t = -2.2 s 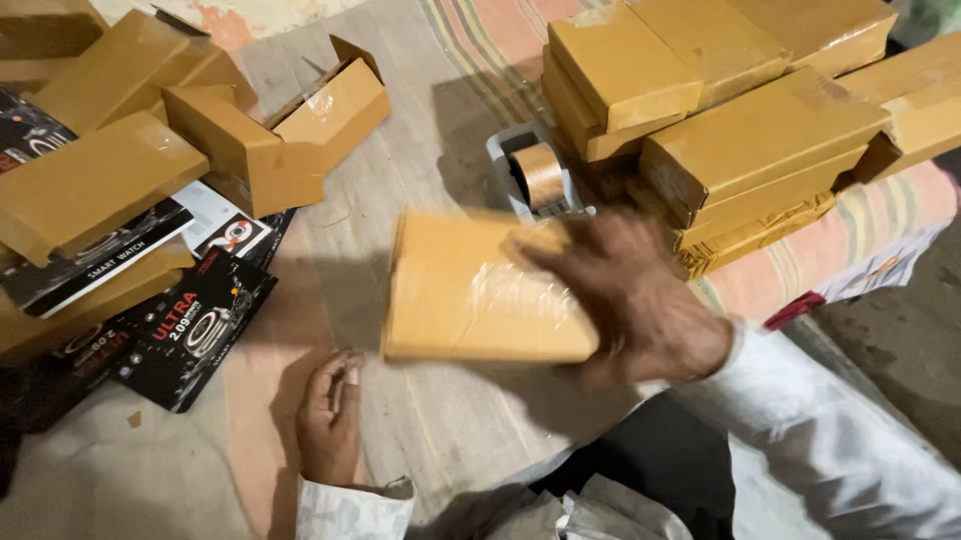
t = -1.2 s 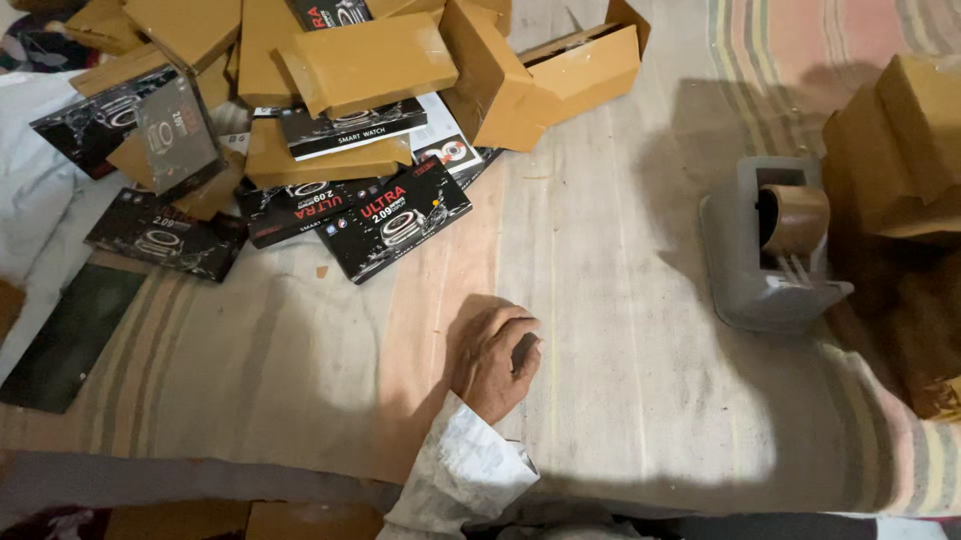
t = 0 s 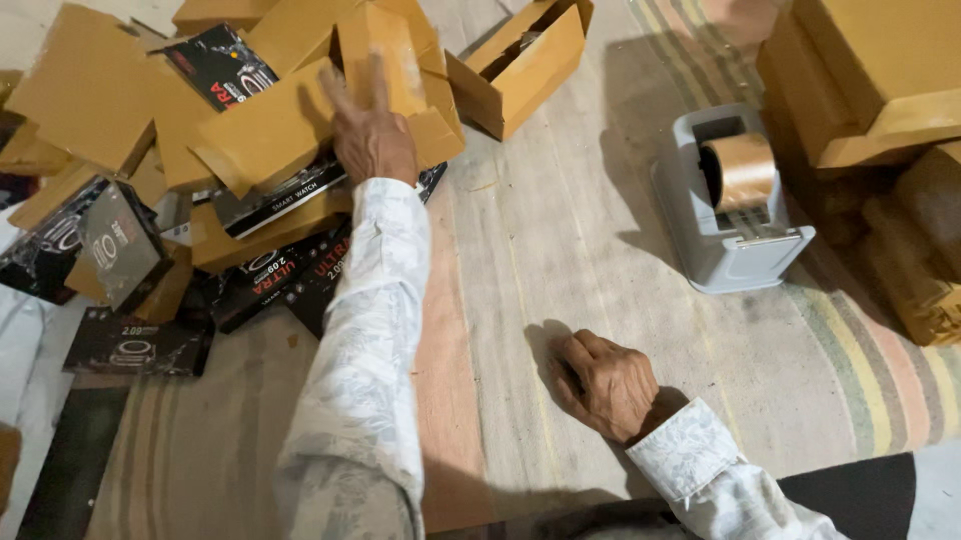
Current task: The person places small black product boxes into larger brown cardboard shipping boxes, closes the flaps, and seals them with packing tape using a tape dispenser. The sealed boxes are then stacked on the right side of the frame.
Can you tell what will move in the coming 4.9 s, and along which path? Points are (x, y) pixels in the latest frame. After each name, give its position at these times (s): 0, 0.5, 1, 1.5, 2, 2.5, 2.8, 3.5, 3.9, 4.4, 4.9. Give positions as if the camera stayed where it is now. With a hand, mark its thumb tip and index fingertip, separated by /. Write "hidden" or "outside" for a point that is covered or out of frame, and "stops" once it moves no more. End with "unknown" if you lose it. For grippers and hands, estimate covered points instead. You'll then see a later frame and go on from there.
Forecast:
brown cardboard shipping box: (398, 83) (397, 127) (544, 309) (531, 307) (553, 311) (555, 320) (573, 319) (538, 317) (526, 302) (541, 299) (545, 297)
black Ultra smartwatch box: (323, 285) (323, 285) (323, 285) (360, 261) (462, 297) (542, 300) (567, 298) (557, 306) (541, 300) (558, 304) (558, 305)
left hand: (371, 112)/(374, 77) (414, 175)/(400, 144) (464, 342)/(454, 319) (382, 298)/(321, 222) (547, 348)/(453, 244) (546, 341)/(505, 237) (550, 353)/(522, 237) (540, 338)/(512, 330) (523, 339)/(499, 294) (515, 345)/(515, 260) (511, 350)/(522, 268)
right hand: (560, 376)/(563, 349) (571, 365)/(574, 344) (659, 357)/(684, 319) (555, 338)/(546, 273) (584, 369)/(568, 346) (606, 360)/(605, 334) (606, 369)/(622, 328) (618, 320)/(622, 300) (608, 266)/(614, 254) (635, 273)/(626, 257) (631, 277)/(627, 273)

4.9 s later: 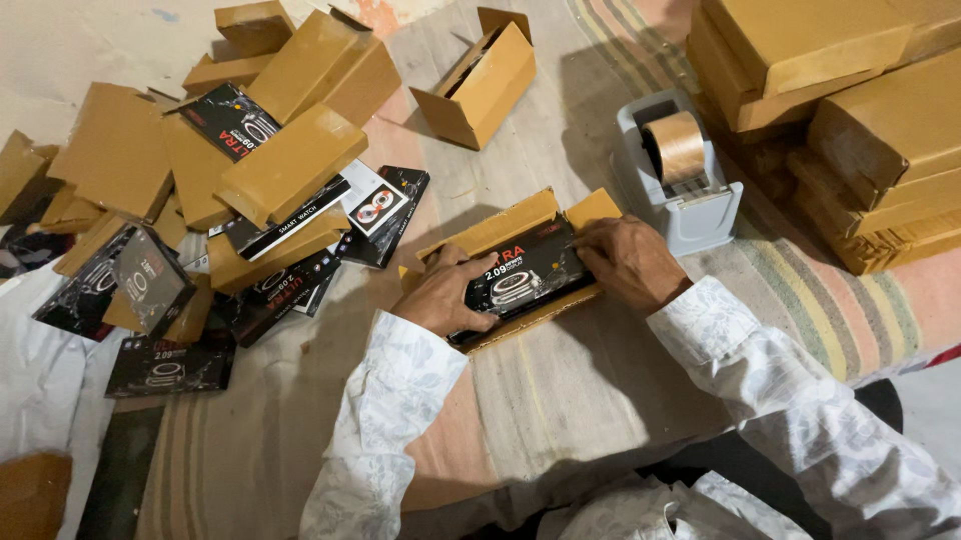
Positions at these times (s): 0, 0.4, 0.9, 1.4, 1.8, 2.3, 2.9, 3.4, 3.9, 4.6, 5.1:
brown cardboard shipping box: (514, 276) (510, 274) (506, 277) (503, 281) (510, 278) (509, 274) (520, 278) (548, 259) (547, 266) (529, 271) (532, 268)
strip of clear packing tape: hidden hidden hidden hidden hidden hidden hidden hidden hidden (672, 176) (687, 217)
left hand: (490, 327)/(493, 256) (493, 323)/(500, 261) (499, 321)/(476, 273) (493, 292)/(437, 241) (490, 276)/(445, 242) (464, 255)/(435, 237) (508, 300)/(480, 266) (582, 300)/(539, 239) (622, 297)/(581, 226) (648, 246)/(564, 220) (639, 248)/(568, 219)
right hand: (584, 248)/(583, 247) (567, 260)/(582, 268) (583, 275)/(608, 215) (587, 286)/(584, 259) (582, 282)/(579, 270) (576, 288)/(581, 259) (585, 267)/(577, 222) (603, 258)/(605, 223) (700, 237)/(696, 217) (672, 170)/(699, 150) (703, 209)/(725, 193)

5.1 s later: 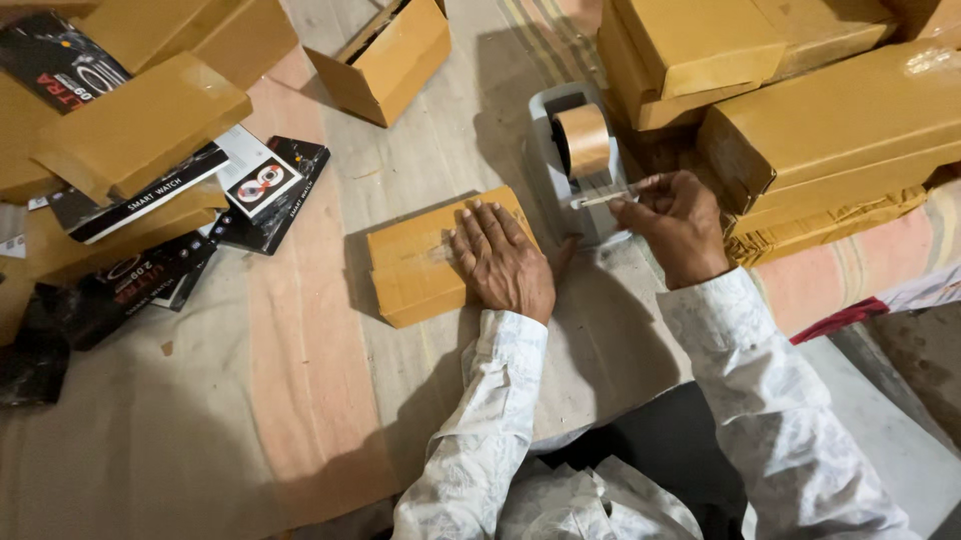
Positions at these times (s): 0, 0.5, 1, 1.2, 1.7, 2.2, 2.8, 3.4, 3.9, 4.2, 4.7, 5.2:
strip of clear packing tape: (604, 210) (608, 225) (607, 227) (606, 235) (601, 251) (529, 247) (454, 241) (446, 247) (445, 254) hidden hidden hidden
left hand: (558, 238)/(489, 205) (573, 240)/(490, 205) (576, 238)/(490, 205) (575, 238)/(489, 205) (575, 238)/(491, 204) (552, 242)/(519, 208) (555, 245)/(539, 220) (492, 294)/(468, 251) (476, 284)/(392, 243) (455, 307)/(398, 250) (438, 281)/(399, 244) (421, 228)/(404, 217)
right hand: (619, 203)/(638, 189) (622, 219)/(638, 207) (626, 227)/(640, 210) (621, 234)/(623, 223) (604, 261)/(614, 260) (542, 254)/(511, 174) (452, 233)/(431, 177) (460, 236)/(467, 175) (465, 233)/(474, 180) (426, 257)/(431, 207) (423, 235)/(439, 190) (439, 231)/(455, 194)

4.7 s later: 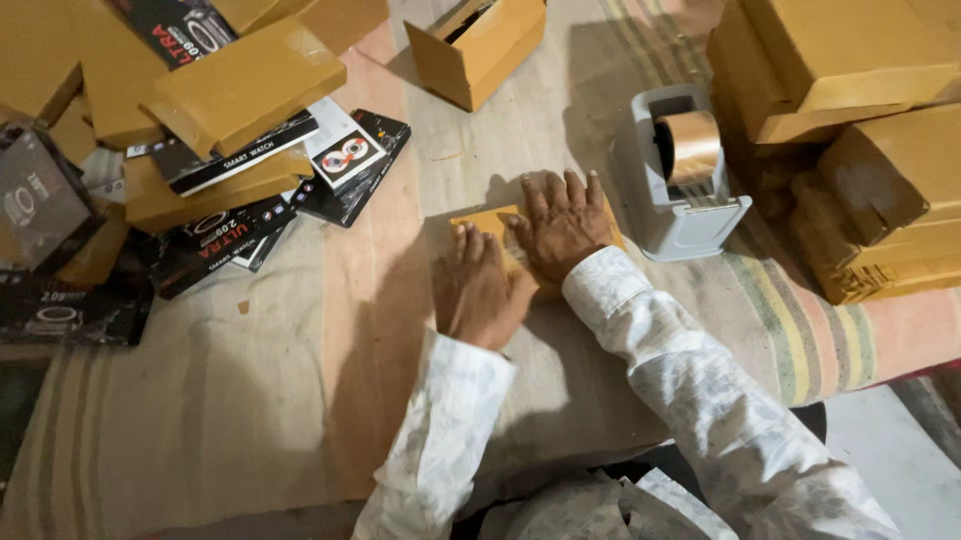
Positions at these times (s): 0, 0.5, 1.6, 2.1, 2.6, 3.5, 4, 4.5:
left hand: (528, 266)/(490, 224) (515, 210)/(494, 197) (517, 200)/(498, 207) (517, 213)/(511, 207) (517, 202)/(504, 203) (520, 223)/(508, 189) (519, 211)/(508, 187) (519, 209)/(504, 184)
right hand: (514, 217)/(533, 173) (531, 215)/(549, 179) (530, 202)/(564, 195) (529, 210)/(541, 198) (531, 204)/(549, 194) (530, 220)/(551, 178) (530, 210)/(554, 179) (533, 211)/(556, 187)

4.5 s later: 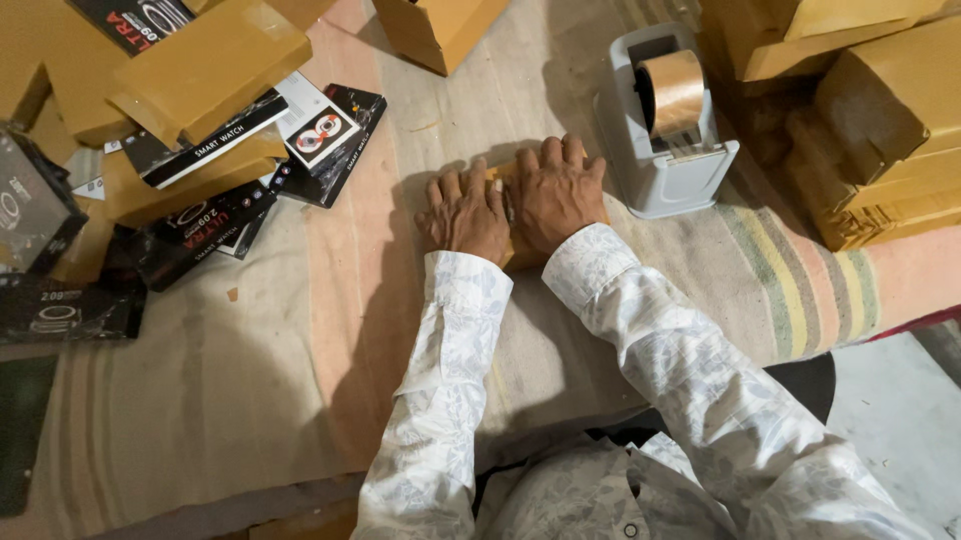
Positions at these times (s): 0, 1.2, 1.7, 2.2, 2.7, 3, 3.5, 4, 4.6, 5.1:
brown cardboard shipping box: (514, 216) (513, 221) (508, 235) (489, 214) (503, 215) (501, 219) (506, 227) (501, 219) (500, 215) (511, 215)
left hand: (496, 186)/(479, 162) (488, 169)/(473, 182) (510, 228)/(473, 198) (504, 254)/(461, 213) (474, 203)/(455, 176) (481, 184)/(463, 187) (481, 175)/(456, 189) (484, 240)/(446, 207) (511, 275)/(458, 205) (488, 194)/(478, 168)
right hand: (510, 187)/(532, 159) (517, 170)/(538, 171) (526, 199)/(522, 181) (521, 254)/(535, 177) (474, 200)/(480, 175) (495, 184)/(523, 168) (508, 170)/(542, 182) (495, 257)/(539, 173) (568, 235)/(534, 188) (496, 206)/(499, 165)

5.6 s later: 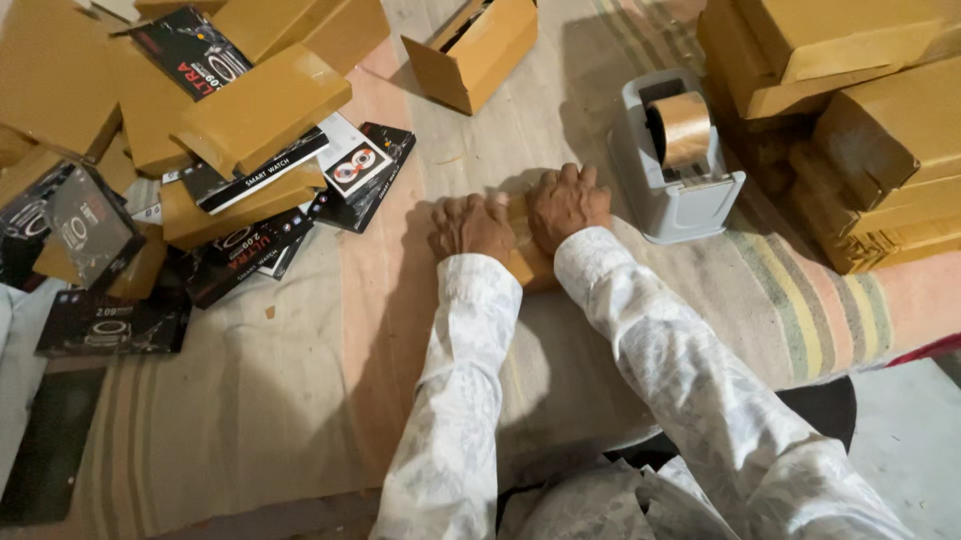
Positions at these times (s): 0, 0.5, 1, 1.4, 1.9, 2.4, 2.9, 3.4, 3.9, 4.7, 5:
brown cardboard shipping box: (521, 240) (523, 242) (522, 242) (524, 243) (519, 240) (516, 238) (698, 249) outside (892, 77) stops
open brown cardboard box: (475, 52) (475, 52) (475, 52) (475, 52) (475, 52) (475, 52) (475, 52) (475, 52) (475, 52) (478, 33) (497, 155)
left hand: (501, 198)/(482, 205) (504, 207)/(482, 214) (505, 213)/(476, 196) (502, 207)/(483, 210) (502, 194)/(488, 203) (491, 236)/(434, 228) (568, 287)/(580, 261) (593, 294)/(596, 279) (533, 276)/(535, 272) (452, 92)/(453, 71) (435, 224)/(447, 227)
right hand: (528, 197)/(553, 189) (531, 210)/(554, 183) (525, 213)/(554, 192) (521, 207)/(550, 192) (514, 202)/(545, 196) (547, 243)/(581, 190) (839, 241)/(895, 192) outside (862, 241)/(892, 207) (524, 268)/(517, 250) (533, 266)/(523, 245)

